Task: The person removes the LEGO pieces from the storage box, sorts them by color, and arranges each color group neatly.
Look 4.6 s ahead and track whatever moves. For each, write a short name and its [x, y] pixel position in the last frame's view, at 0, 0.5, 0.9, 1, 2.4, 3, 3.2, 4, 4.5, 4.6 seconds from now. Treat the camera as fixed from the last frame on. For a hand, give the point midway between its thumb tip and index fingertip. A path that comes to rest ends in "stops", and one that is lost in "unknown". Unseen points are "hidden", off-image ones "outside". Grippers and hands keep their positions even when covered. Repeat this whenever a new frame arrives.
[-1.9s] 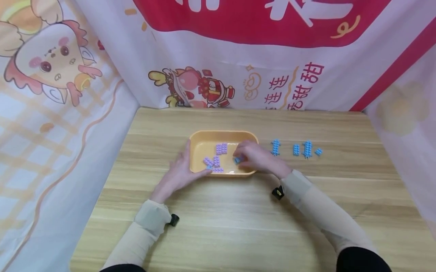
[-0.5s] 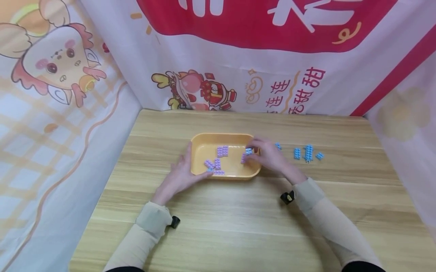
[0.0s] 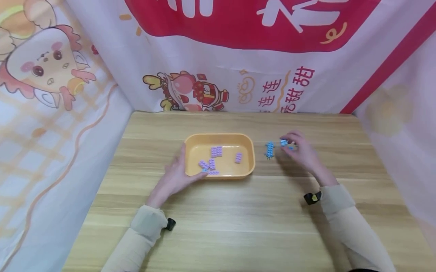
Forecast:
small blue LEGO brick: [283, 143] [317, 149] [324, 154] stops
small blue LEGO brick: [204, 171] [204, 171] [204, 171] [204, 171] [204, 171] [204, 171] [205, 170] [207, 159] [222, 150] [225, 149]
right hand: [277, 143] [310, 149] [316, 154] [316, 154] [251, 137] [201, 168] [198, 171] [201, 161] [215, 152] [217, 152]

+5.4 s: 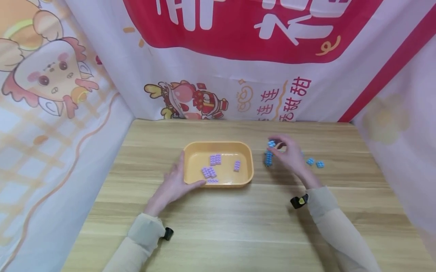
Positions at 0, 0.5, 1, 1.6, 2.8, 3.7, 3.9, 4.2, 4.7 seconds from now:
small blue LEGO brick: [272, 144] [324, 151] [342, 167] [338, 168] [326, 168] stops
right hand: [265, 143] [316, 150] [335, 165] [331, 166] [261, 149] [214, 159] stops

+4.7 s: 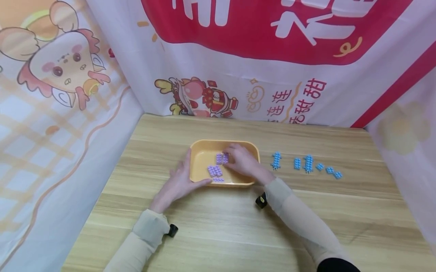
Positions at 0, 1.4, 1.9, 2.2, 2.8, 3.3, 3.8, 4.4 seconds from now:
purple LEGO brick: [225, 158] [273, 172] [281, 181] stops
right hand: [221, 159] [268, 171] [276, 180] [276, 182] [276, 183] [270, 172] [250, 162] [236, 169]

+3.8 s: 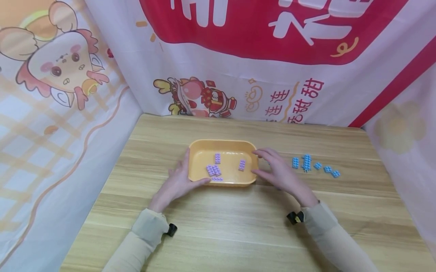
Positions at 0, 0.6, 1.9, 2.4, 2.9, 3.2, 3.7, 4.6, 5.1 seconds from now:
purple LEGO brick: [242, 165] [242, 165] [242, 160] [253, 166] [273, 174] [283, 179] [296, 185] stops
right hand: [248, 162] [234, 168] [235, 161] [248, 166] [268, 174] [279, 179] [291, 185] [284, 165] [264, 154]

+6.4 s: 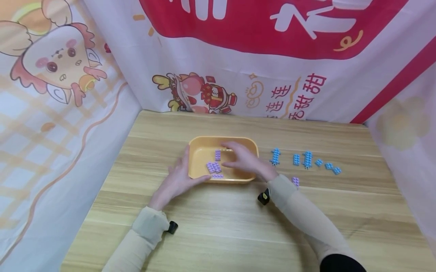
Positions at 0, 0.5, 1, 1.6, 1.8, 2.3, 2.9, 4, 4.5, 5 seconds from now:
purple LEGO brick: [218, 156] [218, 156] [218, 155] [223, 158] [228, 160] [246, 164] [279, 171] [307, 184] stops
right hand: [218, 154] [215, 154] [214, 156] [217, 160] [223, 162] [240, 165] [274, 171] [301, 185] [295, 171] [261, 162]

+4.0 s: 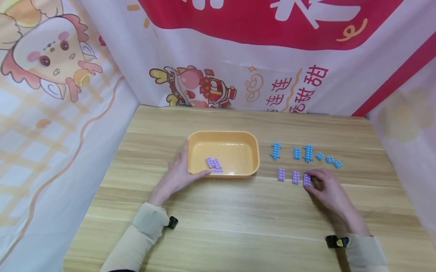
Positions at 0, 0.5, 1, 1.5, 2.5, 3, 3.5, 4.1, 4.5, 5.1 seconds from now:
purple LEGO brick: [217, 163] [217, 163] [217, 163] [217, 163] [217, 163] [217, 163] [217, 161] [222, 159] [228, 159] [250, 163]
right hand: [302, 180] [295, 166] [261, 157] [241, 156] [217, 163] [214, 163] [214, 162] [218, 160] [225, 161] [247, 164]

